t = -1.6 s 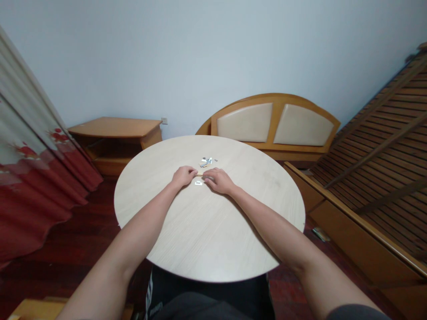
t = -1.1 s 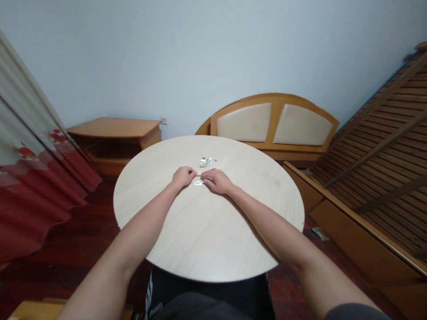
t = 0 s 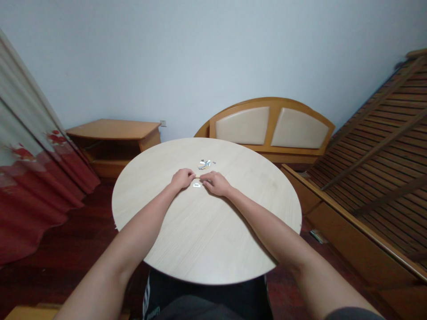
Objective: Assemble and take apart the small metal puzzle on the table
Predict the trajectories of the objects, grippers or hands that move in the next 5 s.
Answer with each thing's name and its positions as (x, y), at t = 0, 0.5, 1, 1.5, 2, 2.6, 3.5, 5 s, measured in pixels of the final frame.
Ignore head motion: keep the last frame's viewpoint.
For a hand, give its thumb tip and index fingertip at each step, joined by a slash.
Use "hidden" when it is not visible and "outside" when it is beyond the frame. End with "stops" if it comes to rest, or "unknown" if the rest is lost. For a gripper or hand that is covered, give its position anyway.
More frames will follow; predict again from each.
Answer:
gray metal piece: (213, 163) (213, 163) (214, 163) (228, 172) (211, 171) (207, 175) stops
left hand: (194, 175)/(194, 177) (195, 177)/(196, 177) (195, 174)/(196, 175) (198, 171)/(200, 175) (204, 176)/(206, 172) stops
right hand: (204, 183)/(198, 183) (221, 169)/(218, 166) (214, 163)/(212, 165) (229, 172)/(226, 172) (211, 172)/(209, 170) (206, 176)/(204, 174) (207, 175)/(205, 176) (207, 174)/(206, 177)

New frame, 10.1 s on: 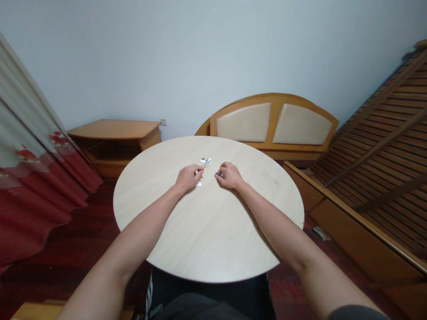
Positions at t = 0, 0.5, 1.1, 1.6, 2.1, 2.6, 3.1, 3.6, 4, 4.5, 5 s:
gray metal piece: (216, 175) (213, 173) (213, 169) (217, 171) (218, 175) (222, 185) stops
gray metal piece: hidden hidden hidden hidden (209, 162) (208, 161) (217, 163) (213, 162) (215, 166) (207, 172) (206, 172)
right hand: (217, 177)/(218, 177) (214, 178)/(211, 169) (209, 177)/(211, 162) (218, 180)/(217, 177) (221, 175)/(218, 174) (211, 163)/(205, 162) (221, 168)/(215, 163) (214, 165)/(211, 165) (215, 167)/(214, 168) (208, 175)/(204, 174) (220, 187)/(219, 184)

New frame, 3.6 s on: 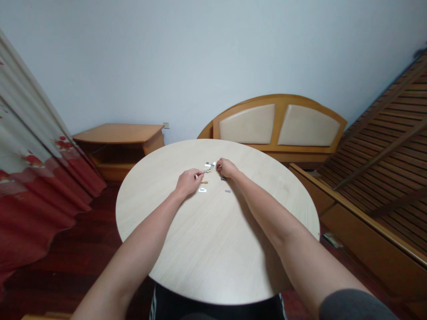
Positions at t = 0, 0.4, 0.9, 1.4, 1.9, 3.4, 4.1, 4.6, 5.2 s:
gray metal piece: (228, 191) (227, 192) (227, 193) (226, 194) (222, 185) (215, 179) stops
gray metal piece: (218, 166) (220, 171) (212, 178) (211, 178) (212, 181) stops
left hand: (202, 176)/(204, 176) (205, 177)/(207, 178) (210, 182)/(211, 181) (207, 180)/(208, 180) (209, 183)/(209, 182) stops
right hand: (219, 169)/(216, 169) (220, 172)/(219, 173) (213, 181)/(209, 180) (226, 193)/(225, 190) (221, 184)/(221, 181) (214, 180)/(212, 181) stops

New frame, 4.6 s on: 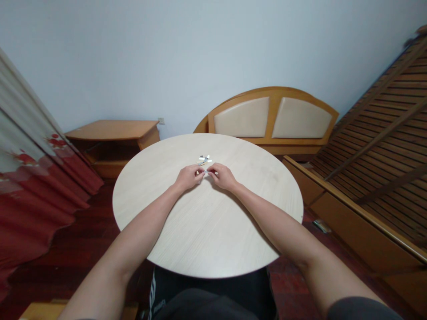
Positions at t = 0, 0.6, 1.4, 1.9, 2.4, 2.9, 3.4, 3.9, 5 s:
gray metal piece: (207, 172) (207, 173) (207, 172) (206, 172) (206, 172) (206, 170) (207, 172) (206, 173) (218, 179)
gray metal piece: (205, 172) (205, 174) (205, 172) (204, 172) (204, 171) (204, 170) (205, 172) (204, 172) (217, 180)
right hand: (208, 173)/(206, 173) (210, 173)/(207, 174) (207, 173)/(205, 173) (207, 173)/(206, 173) (207, 173)/(207, 174) (207, 172)/(207, 175) (207, 174)/(207, 176) (207, 175)/(207, 176) (224, 178)/(218, 179)

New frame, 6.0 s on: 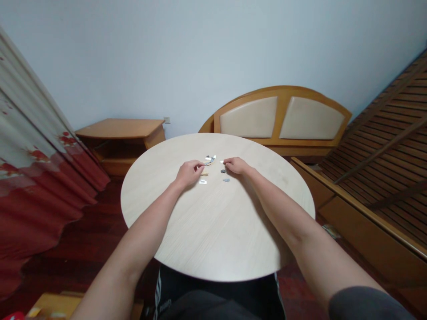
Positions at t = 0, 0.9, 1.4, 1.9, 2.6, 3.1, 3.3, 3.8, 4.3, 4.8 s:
shiny white metal piece: (222, 162) (218, 167) (211, 172) stops
left hand: (202, 168)/(205, 168) (207, 172)/(209, 173) (210, 174)/(211, 175) (209, 174)/(209, 175) (211, 173)/(210, 174) (212, 174)/(211, 173) (212, 174)/(211, 172) (208, 170)/(208, 172) (209, 173)/(209, 174) (210, 173)/(210, 173)
right hand: (226, 166)/(223, 167) (220, 168)/(218, 168) (213, 173)/(209, 174) (214, 173)/(212, 173) (212, 172)/(210, 172) (212, 174)/(208, 171) (212, 174)/(209, 171) (213, 173)/(212, 171) (216, 171)/(213, 172) (216, 171)/(212, 171)

